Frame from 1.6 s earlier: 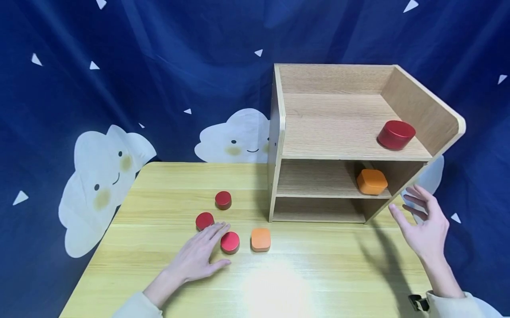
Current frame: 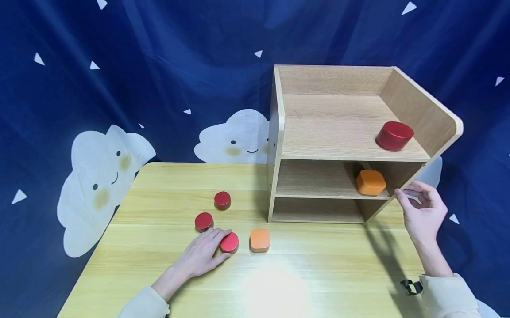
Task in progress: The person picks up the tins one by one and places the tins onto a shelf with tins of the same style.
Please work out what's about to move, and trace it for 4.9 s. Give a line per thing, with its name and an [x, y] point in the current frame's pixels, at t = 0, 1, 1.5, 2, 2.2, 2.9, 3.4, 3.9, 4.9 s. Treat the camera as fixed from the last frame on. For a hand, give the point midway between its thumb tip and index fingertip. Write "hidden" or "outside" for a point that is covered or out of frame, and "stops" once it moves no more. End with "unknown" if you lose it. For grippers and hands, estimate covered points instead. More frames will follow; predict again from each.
round red tin: [229, 243] [243, 234] [259, 233] [278, 228] [283, 222] [312, 206] [340, 186] [361, 157] [365, 137]
left hand: [229, 245] [243, 237] [259, 235] [276, 230] [283, 225] [313, 207] [341, 187] [361, 157] [367, 136]

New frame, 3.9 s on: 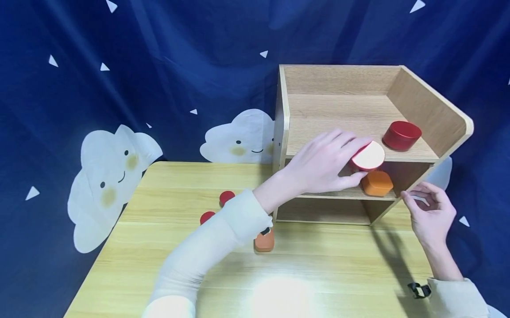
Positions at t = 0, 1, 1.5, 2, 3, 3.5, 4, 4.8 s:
round red tin: [367, 157] [371, 137] stops
left hand: [367, 157] [373, 135] [374, 133] [385, 137] [334, 210] [296, 222] [272, 226] [265, 239]

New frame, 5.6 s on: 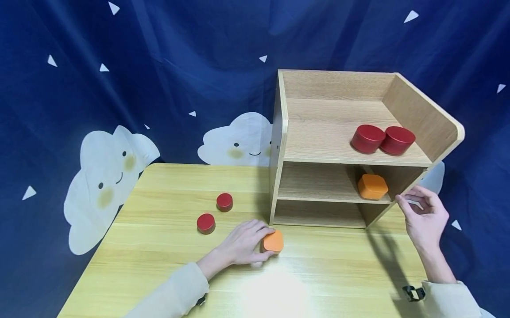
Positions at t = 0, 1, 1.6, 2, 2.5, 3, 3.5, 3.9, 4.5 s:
square orange tin: [273, 242] [311, 233] [334, 222] [341, 207] [347, 195] [349, 190] [349, 187] stops
left hand: [274, 244] [311, 236] [334, 223] [342, 208] [347, 197] [350, 192] [350, 187] [352, 185] [343, 196]

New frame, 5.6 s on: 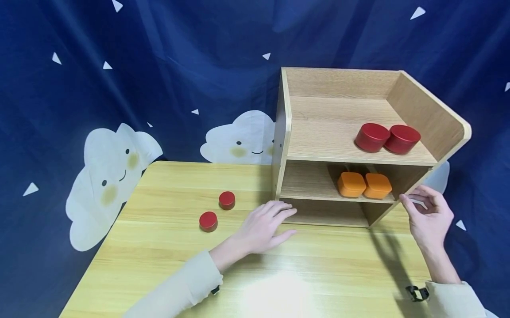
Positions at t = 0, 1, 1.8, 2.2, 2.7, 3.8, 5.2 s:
round red tin: [208, 221] [208, 221] [208, 221] [208, 222] [208, 222] [238, 225] [290, 221]
left hand: [295, 223] [229, 217] [213, 222] [209, 224] [207, 225] [237, 229] [289, 225]

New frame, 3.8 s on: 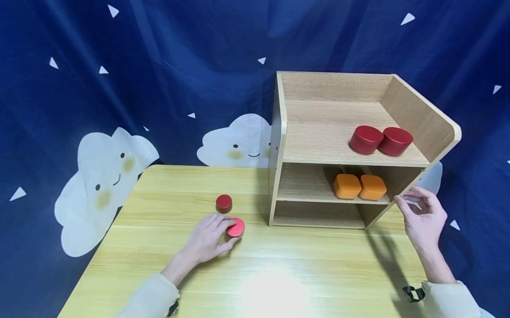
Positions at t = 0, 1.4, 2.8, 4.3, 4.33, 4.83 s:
round red tin: [235, 228] [287, 222] [339, 177] [339, 139] stops
left hand: [234, 232] [286, 227] [338, 180] [340, 142] [341, 142] [344, 139]

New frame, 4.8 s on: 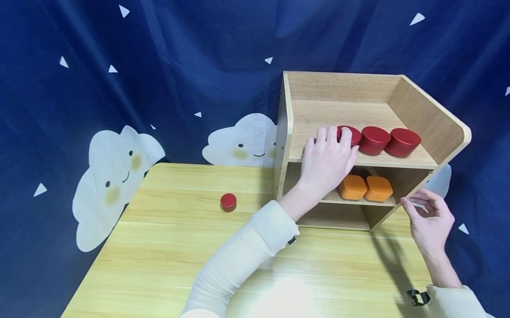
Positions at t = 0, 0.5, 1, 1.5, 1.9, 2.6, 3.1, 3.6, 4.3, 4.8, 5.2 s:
left hand: [350, 139] [354, 138] [352, 157] [335, 194] [306, 215] [258, 214] [238, 209] [231, 205] stops

